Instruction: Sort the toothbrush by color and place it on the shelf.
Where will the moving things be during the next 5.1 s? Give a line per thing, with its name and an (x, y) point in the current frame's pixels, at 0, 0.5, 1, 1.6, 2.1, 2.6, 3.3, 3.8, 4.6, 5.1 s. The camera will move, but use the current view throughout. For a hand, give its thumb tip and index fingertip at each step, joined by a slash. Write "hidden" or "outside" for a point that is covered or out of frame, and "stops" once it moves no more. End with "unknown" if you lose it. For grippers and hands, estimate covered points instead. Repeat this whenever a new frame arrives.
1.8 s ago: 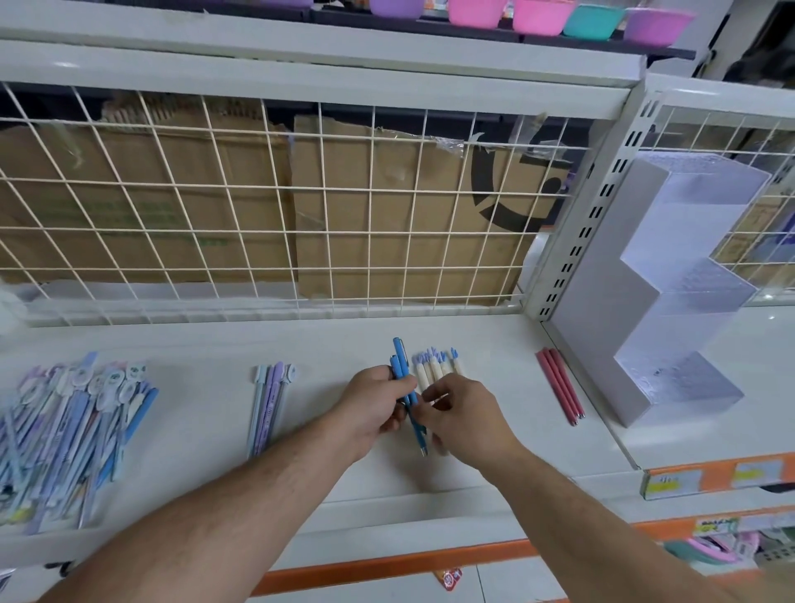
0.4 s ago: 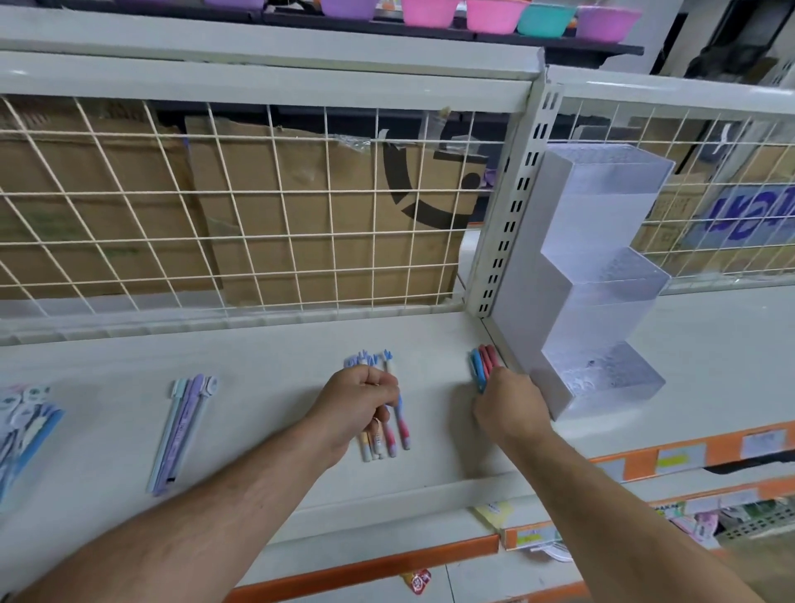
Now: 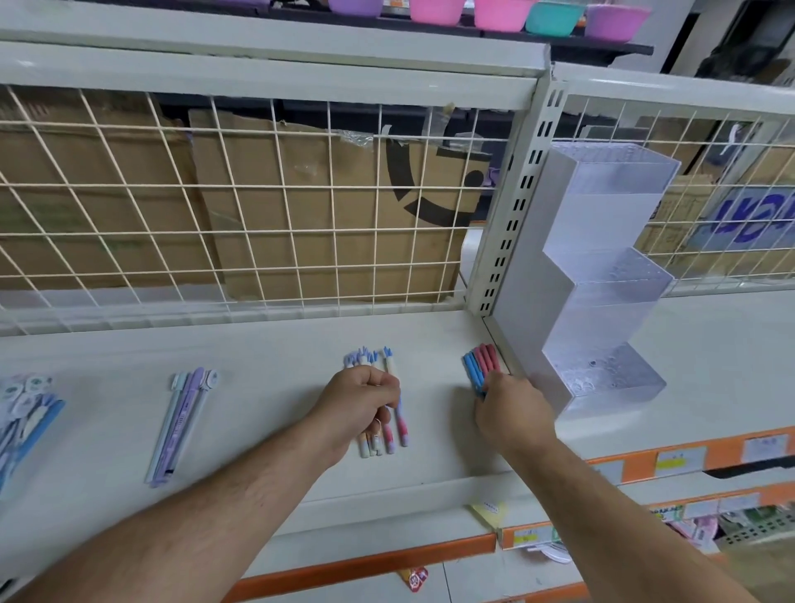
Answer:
blue pen: (31, 439) (31, 439) (31, 439) hidden hidden (73, 411) (87, 406) (79, 377) (186, 385) (243, 395)
gray pen: hidden hidden hidden hidden hidden hidden hidden hidden (194, 377) (244, 377)
light blue pen: hidden hidden hidden hidden hidden (76, 412) (87, 407) (69, 378) (164, 382) (225, 383)
cream pen with blue tip: hidden hidden hidden hidden hidden hidden hidden hidden (193, 424) (247, 429)
left hand: (393, 398)/(396, 394) (379, 404)/(383, 400) (310, 402)/(313, 394) (77, 441)/(66, 422) (13, 448)/(29, 440) (56, 430)/(76, 412) (49, 432)/(74, 415) (45, 405)/(46, 396) (195, 394)/(195, 395) (256, 388)/(256, 400)
right hand: (491, 393)/(490, 387) (486, 386)/(485, 384) (345, 397)/(352, 385) (157, 425)/(164, 420) (126, 422)/(135, 410) (151, 414)/(161, 419) (172, 419)/(184, 426) (181, 425)/(189, 423) (175, 428)/(197, 423) (225, 424)/(247, 424)

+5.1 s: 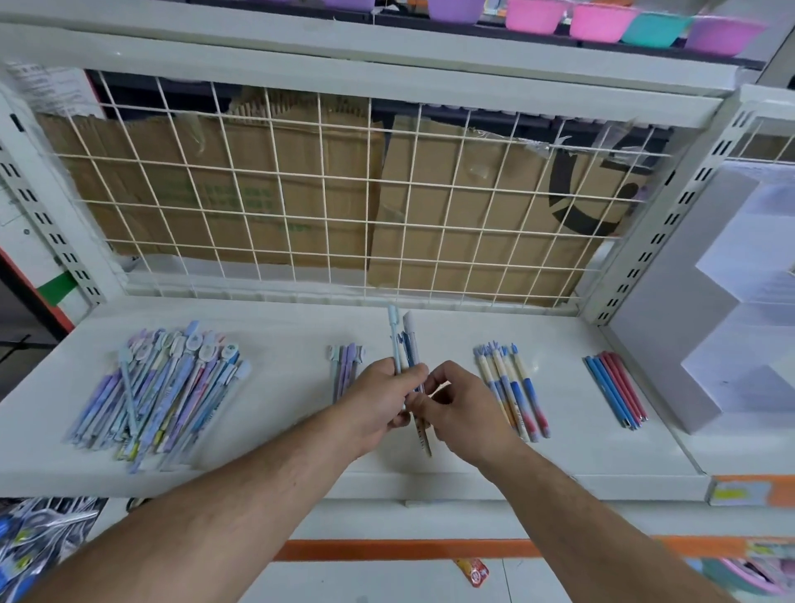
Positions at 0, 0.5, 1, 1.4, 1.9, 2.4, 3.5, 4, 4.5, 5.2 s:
blue pen: (412, 370) (468, 388) (572, 389) (596, 386) stops
gray pen: (414, 354) (461, 360) (509, 369) (535, 367) (504, 368) (427, 372) hidden (357, 383) stops
light blue pen: (397, 358) (449, 356) (502, 359) (526, 357) (493, 355) (394, 350) (345, 359) (365, 384) (368, 381) (373, 378)
cream pen with blue tip: (416, 400) (457, 400) (507, 401) (529, 401) (504, 407) (407, 396) (351, 389) (317, 393) (397, 387) (485, 387)
left hand: (425, 365)/(423, 376) (462, 370)/(473, 371) (513, 376)/(518, 379) (542, 377)/(543, 387) (519, 368)/(521, 374) (410, 369)/(414, 375) (341, 382)/(367, 342) (322, 371)/(336, 370) (405, 368)/(396, 363) (454, 377)/(454, 368)
right hand: (408, 393)/(426, 396) (474, 399)/(481, 397) (584, 405)/(583, 398) (618, 399)/(615, 398) (512, 389)/(523, 391) (431, 397)/(436, 392) (344, 367)/(348, 383) (365, 380)/(373, 392) (391, 391)/(401, 393) (490, 388)/(497, 393)

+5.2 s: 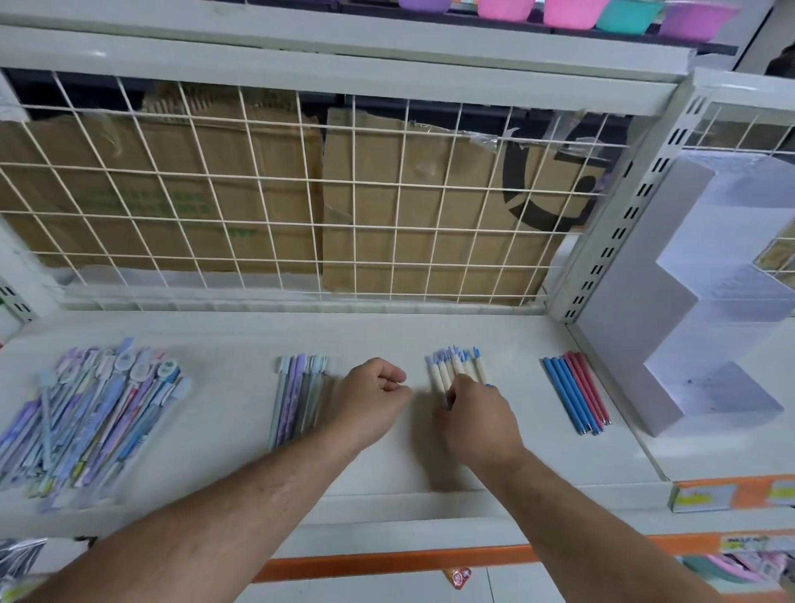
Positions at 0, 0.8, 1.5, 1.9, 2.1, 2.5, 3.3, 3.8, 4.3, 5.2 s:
blue pen: (147, 420) (147, 420) (147, 420) hidden hidden hidden hidden (178, 403) (206, 397) (436, 386)
pair of pale blue-green pens: hidden hidden hidden hidden hidden hidden hidden hidden (200, 395) (390, 382)
left hand: (405, 388)/(405, 379) (398, 393)/(399, 385) (382, 394)/(387, 388) (291, 386)/(290, 388) (233, 400)/(226, 389) (149, 421)/(148, 406) (158, 421)/(170, 412) (156, 420)/(170, 403) (199, 396)/(195, 407) (398, 377)/(400, 385)
right hand: (446, 397)/(453, 403) (450, 393)/(459, 406) (412, 394)/(421, 388) (318, 394)/(327, 380) (275, 395)/(280, 387) (218, 401)/(229, 391) (235, 405)/(243, 405) (249, 408)/(252, 415) (243, 416)/(251, 426) (436, 404)/(438, 401)

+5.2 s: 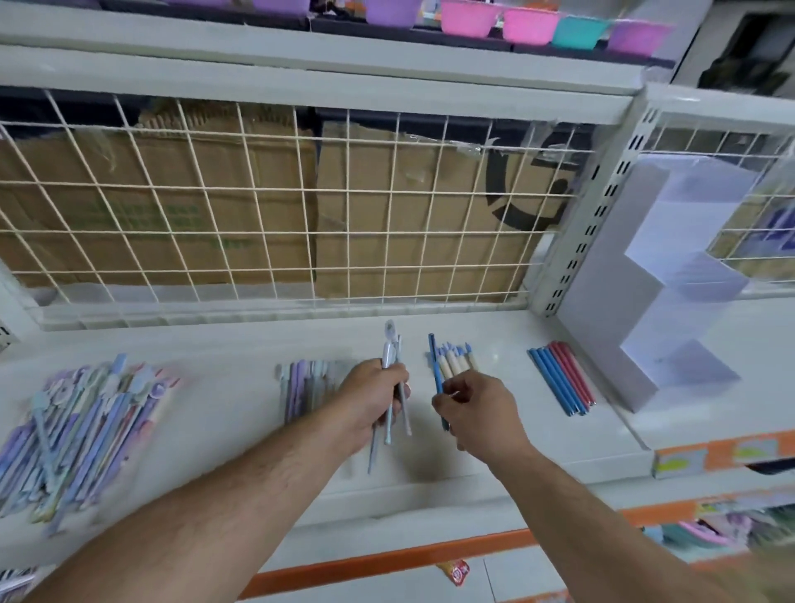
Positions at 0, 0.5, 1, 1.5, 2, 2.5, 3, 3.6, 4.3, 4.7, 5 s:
blue pen: (439, 379) (536, 378) (546, 386) stops
pair of pale blue-green pens: (394, 379) (460, 379) (472, 378) (427, 387) (339, 391) (311, 403) (305, 402) (304, 404) hidden hidden hidden
pale blue pen: (379, 410) (444, 405) (451, 403) (401, 411) (308, 415) (269, 419) (278, 414) (274, 416) hidden hidden hidden
purple pen with round topper: hidden hidden hidden (131, 435) (131, 435) (131, 435) (131, 435) (131, 435) (147, 424) (155, 418) (161, 414)
left hand: (401, 373)/(405, 381) (462, 374)/(467, 382) (479, 372)/(480, 375) (434, 375)/(420, 374) (325, 380)/(335, 382) (270, 391)/(244, 394) (268, 404)/(270, 394) (267, 394)/(255, 379) (159, 420)/(153, 413) (150, 418)/(150, 399) (183, 415)/(147, 399)
right hand: (439, 397)/(441, 393) (546, 396)/(543, 396) (534, 380)/(534, 382) (434, 394)/(441, 396) (339, 409)/(345, 413) (316, 416)/(319, 421) (292, 416)/(308, 416) (306, 401)/(312, 391) (265, 399)/(272, 394) (256, 401)/(263, 398) (252, 406)/(258, 402)

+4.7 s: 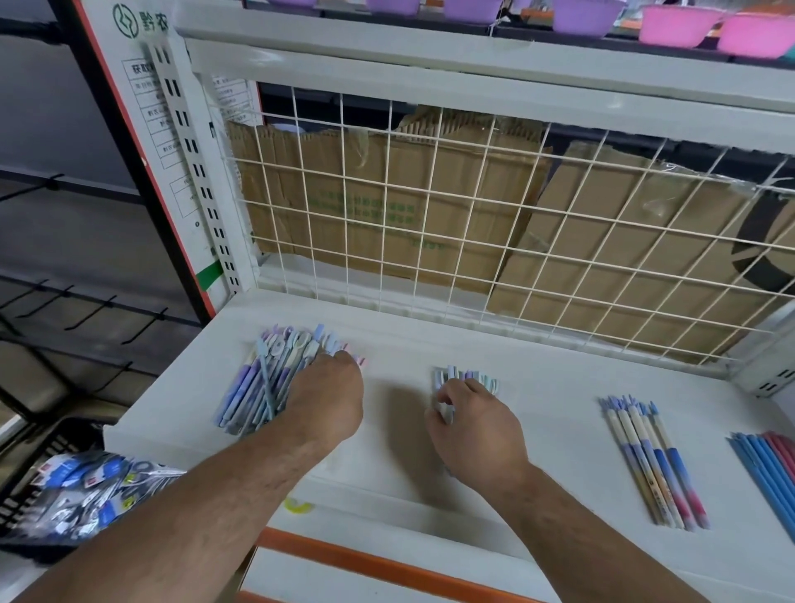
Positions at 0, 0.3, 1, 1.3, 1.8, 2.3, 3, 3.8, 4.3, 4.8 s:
blue pen: hidden hidden hidden hidden (418, 392) (541, 419) (742, 473) (749, 468) (752, 477) (752, 477)
purple pen with round topper: (341, 390) (346, 387) (355, 397) (357, 391) (412, 386) (533, 411) (685, 458) (668, 458) (646, 446) (553, 418)
thin white pen: hidden hidden hidden hidden (387, 408) (497, 446) (645, 484) (635, 489) (611, 484) (516, 437)
cream pen with pink tip: hidden hidden (358, 411) (376, 403) (408, 389) (528, 415) (686, 461) (677, 465) (646, 447) (513, 417)
left hand: (338, 389)/(339, 371) (362, 394)/(340, 372) (367, 410)/(344, 399) (349, 407)/(356, 395) (414, 384)/(413, 397) (537, 412)/(539, 423) (691, 454)/(690, 466) (678, 456)/(680, 469) (647, 448)/(653, 465) (531, 408)/(539, 414)
right hand: (436, 404)/(439, 402) (431, 407)/(433, 403) (438, 413)/(439, 417) (448, 419)/(453, 428) (461, 423)/(467, 437) (540, 439)/(549, 435) (747, 492)/(750, 488) (776, 485)/(774, 486) (660, 483)/(668, 483) (557, 468)/(558, 456)

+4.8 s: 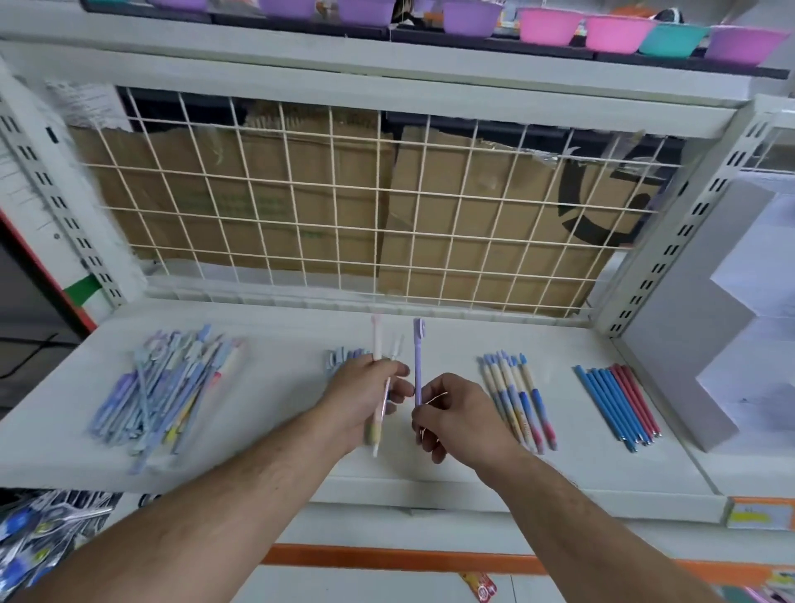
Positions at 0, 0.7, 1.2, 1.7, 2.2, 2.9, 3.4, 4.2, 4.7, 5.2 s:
purple pen with round topper: (417, 375) (344, 396) (345, 390) (345, 390) (345, 390) hidden hidden hidden hidden hidden
thin white pen: (386, 398) (312, 406) (330, 399) hidden hidden hidden hidden hidden hidden hidden
cream pen with pink tip: (376, 379) (295, 372) (309, 375) (379, 376) (492, 399) (484, 400) stops
small bunch of pastel pens: hidden hidden hidden hidden (205, 384) (205, 384) (205, 384) (196, 369) (216, 391) (222, 397)
left hand: (398, 370)/(407, 374) (319, 380)/(310, 380) (326, 367)/(335, 376) (394, 362)/(389, 383) (453, 386)/(456, 385) (408, 387)/(409, 386) (274, 379)/(258, 372) (229, 386)/(214, 355) (225, 381)/(220, 367) (224, 387)/(235, 370)
right hand: (419, 418)/(421, 408) (355, 411)/(357, 411) (351, 405)/(353, 398) (375, 393)/(383, 399) (498, 399)/(504, 405) (430, 397)/(435, 384) (318, 386)/(325, 379) (284, 377)/(291, 367) (290, 382)/(294, 372) (308, 385)/(309, 384)

